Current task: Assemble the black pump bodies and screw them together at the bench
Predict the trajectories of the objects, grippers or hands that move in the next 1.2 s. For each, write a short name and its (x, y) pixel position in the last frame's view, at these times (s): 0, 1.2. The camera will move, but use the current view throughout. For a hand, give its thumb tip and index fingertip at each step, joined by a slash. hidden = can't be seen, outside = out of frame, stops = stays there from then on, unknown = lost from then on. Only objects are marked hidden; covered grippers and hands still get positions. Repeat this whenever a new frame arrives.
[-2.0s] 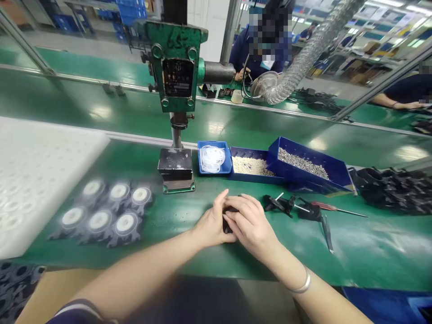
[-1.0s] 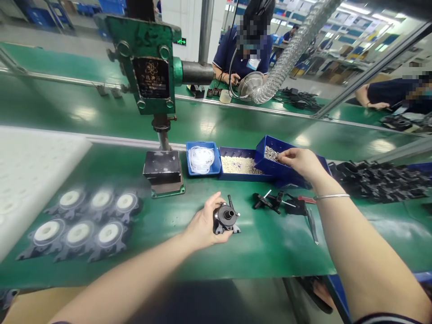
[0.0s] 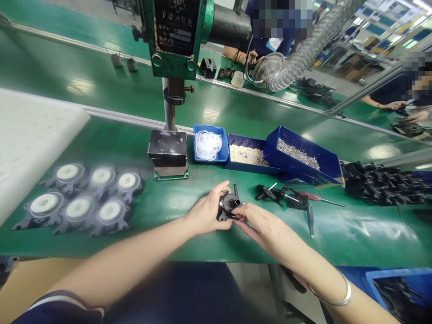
right hand: (241, 222)/(233, 216) (241, 231)/(240, 215)

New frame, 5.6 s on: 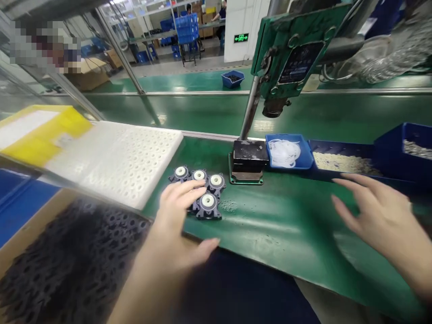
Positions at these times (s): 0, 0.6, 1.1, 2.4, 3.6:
black pump base with white rotor: (208, 203) (247, 236) (294, 222) stops
black pump cover with shaft: hidden (378, 210) (370, 205) (329, 199) (334, 192)
right hand: (328, 200)/(329, 178) (385, 221)/(359, 210) (373, 199)/(378, 201) (341, 194)/(330, 189) (346, 187)/(334, 185)

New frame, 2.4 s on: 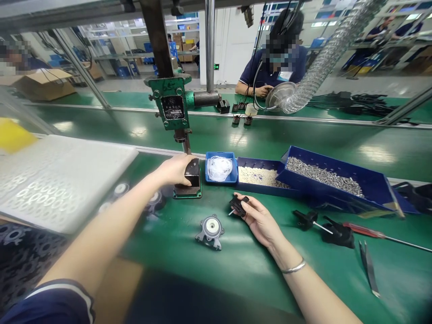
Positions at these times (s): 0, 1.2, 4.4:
black pump base with white rotor: (211, 229) (211, 228) (181, 162)
black pump cover with shaft: (238, 207) (243, 201) (182, 154)
left hand: (190, 184)/(196, 159) (215, 254)/(218, 207) (188, 170)/(183, 146)

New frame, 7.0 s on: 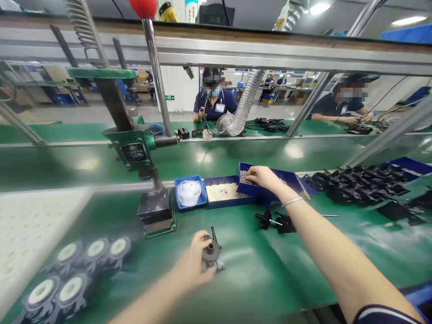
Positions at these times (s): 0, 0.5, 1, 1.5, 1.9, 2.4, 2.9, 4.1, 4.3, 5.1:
black pump base with white rotor: (212, 259) (211, 260) (211, 263) (208, 263) (208, 263) (208, 263) (207, 261) (209, 261) (208, 260) (203, 260)
left hand: (209, 266)/(212, 241) (210, 266)/(211, 241) (204, 243)/(203, 224) (210, 234)/(207, 237) (190, 230)/(191, 233) (200, 246)/(201, 247) (201, 257)/(198, 240) (215, 271)/(206, 231) (216, 272)/(207, 231) (211, 271)/(203, 228)
right hand: (244, 175)/(246, 175) (248, 171)/(252, 173) (243, 180)/(244, 182) (211, 234)/(212, 237) (214, 232)/(215, 236) (206, 234)/(205, 237) (217, 231)/(215, 231) (250, 179)/(251, 180) (248, 178)/(251, 179) (211, 266)/(207, 267)

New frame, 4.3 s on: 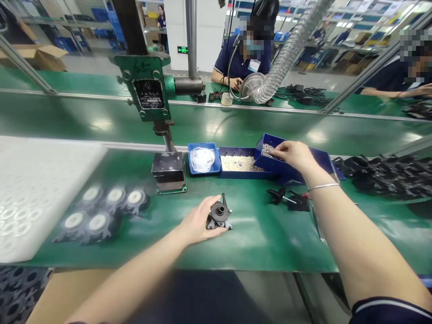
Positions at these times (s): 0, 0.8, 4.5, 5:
black pump base with white rotor: (219, 221) (212, 220) outside outside
black pump cover with shaft: (219, 212) (215, 211) outside outside
right hand: (272, 152)/(275, 153) (222, 226)/(219, 227) (419, 209)/outside (389, 223)/(393, 212)

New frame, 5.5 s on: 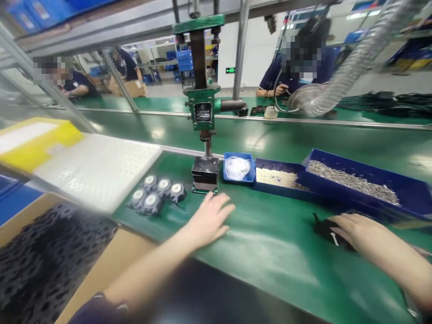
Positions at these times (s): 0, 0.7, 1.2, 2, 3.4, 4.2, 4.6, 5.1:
black pump base with white rotor: (176, 191) (221, 221) (223, 216) (221, 214) (216, 220) (201, 163) (202, 164) (220, 204)
black pump cover with shaft: (327, 230) (257, 213) (252, 206) (239, 197) (227, 214) (206, 157) (206, 157) (223, 194)
press lever with red knob: (241, 50) (241, 50) (241, 50) (241, 50) hidden hidden (223, 124) (256, 42)
left hand: (226, 227)/(234, 207) (225, 245)/(231, 212) (226, 235)/(228, 203) (227, 235)/(224, 197) (227, 238)/(227, 213) (211, 169)/(205, 151) (211, 168)/(206, 151) (226, 210)/(223, 188)
right hand: (327, 224)/(327, 222) (271, 201)/(258, 203) (257, 200)/(249, 199) (241, 188)/(243, 192) (221, 215)/(227, 217) unknown

